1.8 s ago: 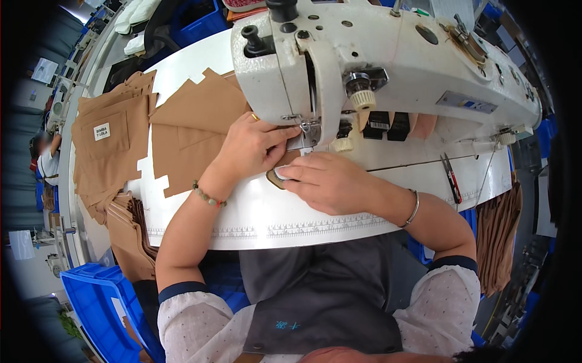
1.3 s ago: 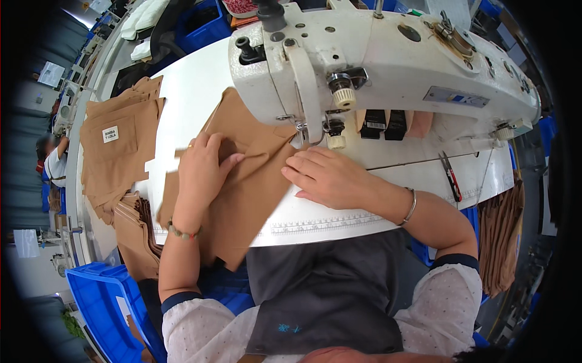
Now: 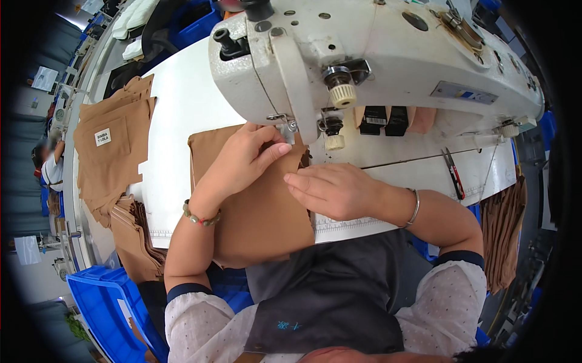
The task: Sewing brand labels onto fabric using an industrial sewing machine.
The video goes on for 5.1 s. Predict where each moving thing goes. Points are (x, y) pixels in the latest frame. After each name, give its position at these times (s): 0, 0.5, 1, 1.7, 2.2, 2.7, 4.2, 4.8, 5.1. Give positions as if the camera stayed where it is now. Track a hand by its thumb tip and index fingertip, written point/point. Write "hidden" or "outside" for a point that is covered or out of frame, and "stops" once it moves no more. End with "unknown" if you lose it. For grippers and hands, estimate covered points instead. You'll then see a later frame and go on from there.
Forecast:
brown fabric bag lining: (255, 198) (253, 196) (253, 197) (253, 195) (252, 194) (252, 197) (263, 207) stops
left hand: (286, 151)/(279, 147) (291, 147)/(279, 145) (291, 147)/(283, 142) (282, 161)/(295, 141) (285, 159)/(296, 140) (288, 168)/(294, 147) (305, 280)/(313, 274) (204, 256)/(205, 253) (206, 253)/(213, 257)
right hand: (307, 197)/(304, 190) (313, 194)/(309, 187) (315, 196)/(314, 189) (316, 189)/(315, 184) (317, 187)/(316, 184) (315, 193)/(313, 187) (321, 292)/(322, 293) (324, 287)/(322, 283) (325, 289)/(325, 289)

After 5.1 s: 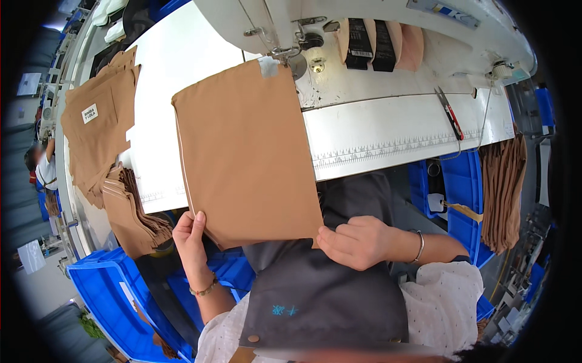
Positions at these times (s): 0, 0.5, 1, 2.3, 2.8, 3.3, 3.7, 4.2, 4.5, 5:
brown fabric bag lining: (248, 156) (246, 144) (242, 128) (221, 111) (202, 89) (198, 76) (193, 65) (188, 49) (203, 110) (197, 127)
left hand: (198, 212)/(205, 216) (199, 199)/(203, 208) (190, 168)/(186, 186) (181, 97)/(172, 107) (265, 101)/(275, 87) (263, 100)/(280, 85) (257, 84)/(266, 73) (228, 74)/(230, 61) (240, 119)/(222, 111) (266, 103)/(256, 96)
right hand: (325, 239)/(326, 237) (324, 220)/(330, 212) (319, 189)/(325, 185) (298, 105)/(295, 100) (304, 101)/(305, 98) (314, 103)/(303, 97) (310, 95)/(320, 93) (309, 105)/(313, 100) (301, 166)/(278, 139) (297, 156)/(283, 135)

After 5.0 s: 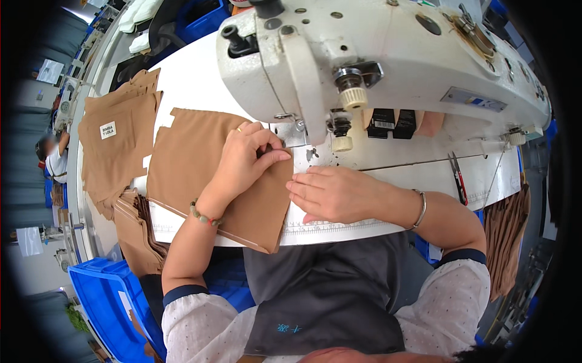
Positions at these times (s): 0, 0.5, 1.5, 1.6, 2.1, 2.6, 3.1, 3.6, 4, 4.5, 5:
brown fabric bag lining: (216, 174) (234, 179) (235, 174) (234, 173) (236, 172) (232, 169) (234, 173) (236, 171) stops
left hand: (285, 157)/(276, 148) (303, 144)/(291, 138) (298, 129)/(296, 118) (298, 129)/(298, 114) (300, 125)/(297, 109) (307, 232)/(294, 207) (296, 235)/(297, 231) (297, 230)/(296, 224) (296, 228)/(299, 226) (296, 230)/(301, 228) (298, 233)/(302, 231)
right hand: (309, 214)/(298, 194) (317, 196)/(316, 189) (320, 186)/(314, 178) (320, 185)/(315, 176) (322, 181)/(312, 172) (318, 230)/(318, 225) (322, 233)/(313, 226) (327, 232)/(316, 224) (325, 233)/(317, 224) (326, 234)/(321, 226) (328, 237)/(324, 232)

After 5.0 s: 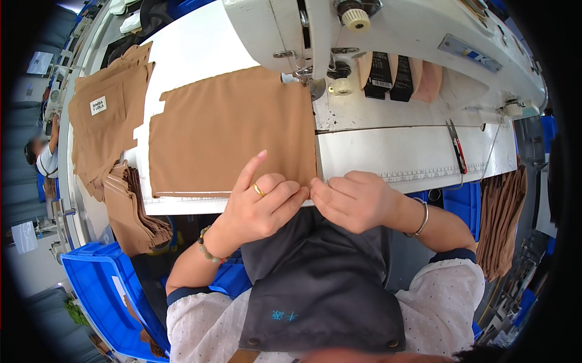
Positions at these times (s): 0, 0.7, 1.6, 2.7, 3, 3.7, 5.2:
brown fabric bag lining: (234, 132) (235, 132) (220, 102) (217, 83) (216, 82) (213, 87) (203, 74)
left hand: (295, 195)/(300, 193) (301, 173)/(304, 147) (294, 116)/(295, 96) (286, 118)/(283, 114) (294, 115)/(297, 110) (288, 129)/(298, 116) (262, 99)/(260, 92)
right hand: (327, 200)/(323, 193) (326, 202)/(332, 198) (322, 139)/(329, 137) (314, 109)/(312, 106) (318, 113)/(311, 108) (326, 123)/(324, 118) (321, 110)/(320, 106)

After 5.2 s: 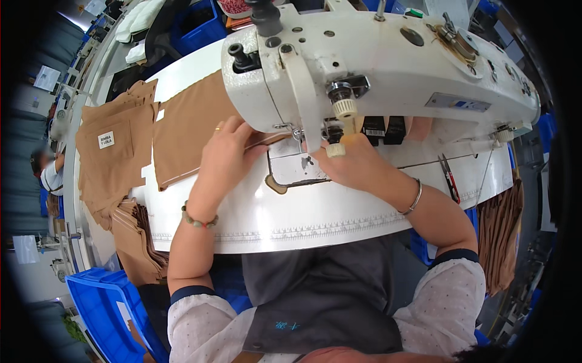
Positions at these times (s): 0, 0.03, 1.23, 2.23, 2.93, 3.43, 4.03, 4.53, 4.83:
brown fabric bag lining: (207, 123) (206, 121) (253, 235) (263, 258) (231, 276) (242, 198) (246, 188) stops
left hand: (263, 147)/(262, 140) (257, 146)/(252, 140) (183, 202)/(194, 216) (229, 221)/(228, 221) (198, 225)/(199, 228) (290, 145)/(286, 144) (297, 137)/(287, 128) (287, 131)/(288, 118) (287, 132)/(287, 117)
right hand: (319, 156)/(318, 152) (320, 156)/(319, 152) (300, 202)/(287, 179) (294, 228)/(294, 225) (265, 272)/(249, 269) (307, 205)/(311, 199) (312, 202)/(312, 190) (316, 191)/(309, 179) (316, 188)/(311, 177)

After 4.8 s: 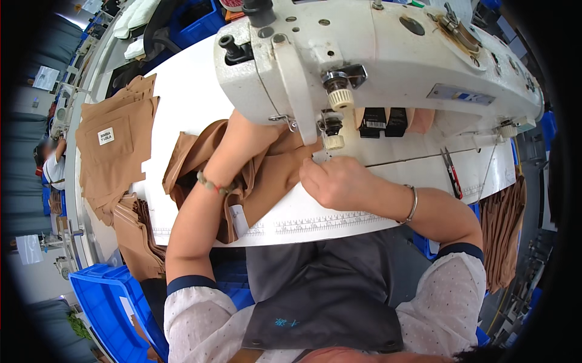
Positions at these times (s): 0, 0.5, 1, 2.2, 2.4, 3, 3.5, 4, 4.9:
brown fabric bag lining: (244, 177) (229, 169) (221, 150) (215, 142) (143, 125) (221, 153) (230, 199) (228, 208) (222, 222)
left hand: (286, 123)/(286, 109) (297, 172)/(300, 148) (291, 144)/(292, 126) (165, 127)/(162, 138) (106, 138)/(103, 140) (265, 162)/(256, 156) (232, 193)/(233, 195) (231, 205)/(222, 198) (201, 205)/(202, 204)
right hand: (317, 181)/(311, 170) (316, 188)/(315, 174) (311, 164)/(304, 149) (312, 160)/(305, 147) (313, 159)/(305, 145) (314, 155)/(313, 147) (262, 204)/(264, 188) (273, 213)/(290, 209) (259, 245)/(251, 242)

